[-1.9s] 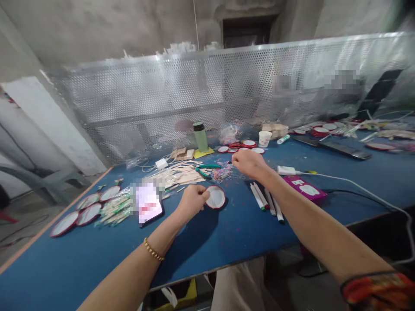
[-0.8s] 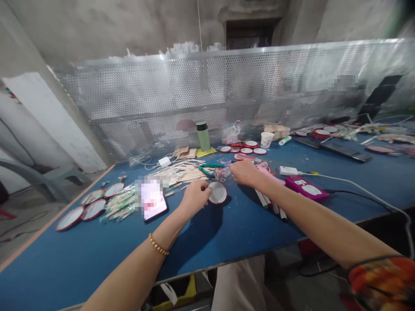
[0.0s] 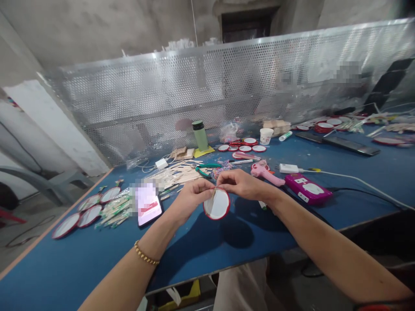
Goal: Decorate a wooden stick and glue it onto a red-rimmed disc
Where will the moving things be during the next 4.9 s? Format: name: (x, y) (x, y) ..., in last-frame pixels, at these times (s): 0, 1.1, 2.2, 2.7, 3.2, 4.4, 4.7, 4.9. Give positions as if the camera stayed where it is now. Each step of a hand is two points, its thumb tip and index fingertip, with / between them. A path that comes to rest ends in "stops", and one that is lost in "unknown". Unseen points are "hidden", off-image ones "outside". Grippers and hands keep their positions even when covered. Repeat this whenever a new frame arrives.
red-rimmed white disc: (217, 204) (209, 197) (209, 188) (211, 192) (211, 195) (204, 181) (207, 184) (213, 191)
left hand: (220, 192)/(216, 191) (207, 185)/(208, 186) (200, 180)/(202, 183) (202, 184)/(206, 185) (203, 186)/(214, 183) (194, 176)/(200, 171) (199, 177)/(203, 173) (206, 181)/(209, 177)
right hand: (215, 188)/(219, 191) (215, 183)/(217, 185) (211, 193)/(206, 172) (210, 199)/(203, 179) (209, 201)/(208, 195) (209, 196)/(205, 197) (211, 192)/(210, 190) (213, 187)/(215, 187)

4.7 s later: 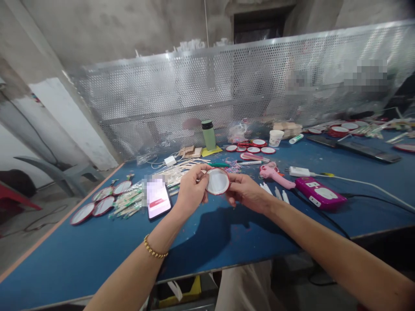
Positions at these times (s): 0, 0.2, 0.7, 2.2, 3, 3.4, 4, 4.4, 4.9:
red-rimmed white disc: (217, 181) (223, 189) (220, 187) (226, 192) (214, 185) (218, 196) (219, 195) (221, 198) (229, 202)
left hand: (209, 175)/(213, 171) (217, 179)/(219, 175) (211, 180)/(217, 175) (216, 187)/(223, 182) (206, 180)/(211, 173) (210, 188)/(217, 189) (212, 187)/(218, 188) (217, 189)/(222, 189) (227, 191)/(231, 192)
right hand: (221, 189)/(219, 188) (224, 185)/(225, 186) (226, 176)/(223, 180) (230, 172)/(230, 179) (251, 155)/(249, 160) (232, 160)/(230, 163) (227, 163)/(226, 165) (230, 169)/(232, 172) (228, 185)/(229, 187)

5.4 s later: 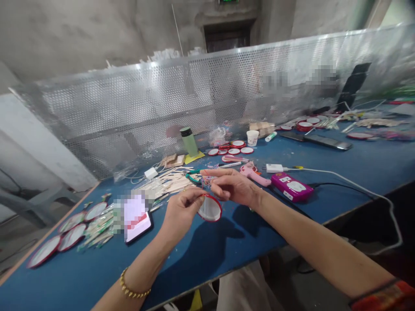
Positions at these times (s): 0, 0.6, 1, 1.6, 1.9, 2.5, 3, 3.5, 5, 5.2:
red-rimmed white disc: (209, 208) (199, 197) (203, 201) (202, 200) (202, 201) (197, 196) (187, 187) (186, 185) (202, 198) (201, 198)
left hand: (206, 197)/(210, 197) (195, 195)/(197, 190) (194, 199)/(201, 196) (194, 198)/(200, 187) (194, 199)/(201, 187) (191, 194)/(197, 185) (183, 186)/(183, 176) (183, 186)/(182, 175) (196, 192)/(198, 185) (195, 193)/(198, 191)
right hand: (213, 183)/(200, 176) (204, 200)/(198, 181) (202, 206)/(198, 190) (201, 205)/(195, 188) (200, 205)/(195, 188) (203, 194)/(207, 201) (197, 202)/(196, 202) (198, 199)/(198, 201) (205, 187)/(195, 190) (203, 189)/(198, 193)

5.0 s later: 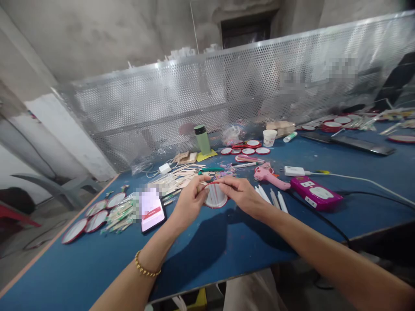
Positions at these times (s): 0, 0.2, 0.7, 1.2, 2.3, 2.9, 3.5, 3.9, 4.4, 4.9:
red-rimmed white disc: (216, 195) (215, 196) (206, 194) (209, 197) (219, 200) (219, 204) (224, 211) (222, 214) (210, 194) (212, 195)
left hand: (210, 189)/(211, 183) (209, 190)/(212, 188) (199, 192)/(204, 190) (205, 195)/(209, 191) (218, 191)/(219, 189) (220, 196)/(221, 194) (224, 201)/(224, 198) (223, 203)/(222, 204) (211, 188)/(210, 188) (211, 190)/(213, 188)
right hand: (219, 185)/(209, 187) (217, 187)/(211, 190) (239, 153)/(237, 156) (233, 175)/(234, 180) (217, 195)/(223, 198) (215, 190)/(223, 195) (225, 178)/(228, 180) (226, 196)/(232, 203) (229, 184)/(218, 178) (213, 203)/(209, 178)

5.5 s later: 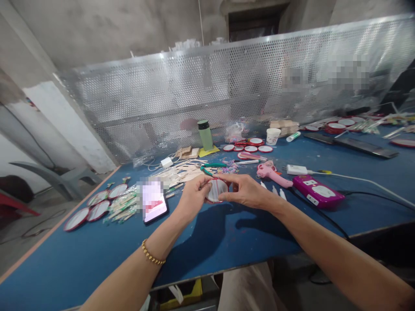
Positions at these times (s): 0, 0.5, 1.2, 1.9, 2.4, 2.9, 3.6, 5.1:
red-rimmed white disc: (217, 190) (216, 187) (209, 181) (209, 182) (211, 183) (214, 186) (211, 180) (210, 181)
left hand: (217, 184)/(218, 183) (213, 181)/(215, 181) (205, 176)/(208, 172) (206, 176)/(208, 173) (209, 177)/(211, 173) (209, 179)/(212, 178) (203, 176)/(209, 173) (204, 178)/(209, 173)
right hand: (216, 197)/(212, 177) (215, 190)/(223, 194) (217, 187)/(216, 190) (223, 191)/(216, 189) (224, 183)/(224, 180) (219, 180)/(217, 181) (220, 188)/(218, 189) (224, 190)/(222, 194)

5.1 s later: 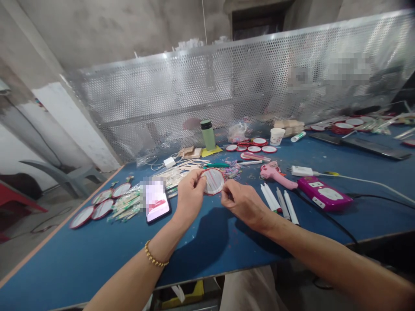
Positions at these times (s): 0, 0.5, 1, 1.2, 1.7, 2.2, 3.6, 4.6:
red-rimmed white disc: (213, 181) (212, 181) (212, 182) (220, 188) (224, 193) (221, 189) (226, 180) (224, 180)
left hand: (206, 178)/(211, 173) (205, 177)/(210, 173) (207, 177)/(212, 172) (213, 182)/(218, 180) (216, 186)/(222, 185) (216, 183)/(221, 183) (223, 195)/(236, 190) (224, 192)/(228, 177)
right hand: (227, 190)/(224, 195) (227, 190)/(224, 195) (229, 181)/(231, 191) (233, 173)/(230, 178) (229, 182)/(227, 187) (227, 183)/(224, 184) (244, 189)/(228, 183) (241, 185)/(230, 184)

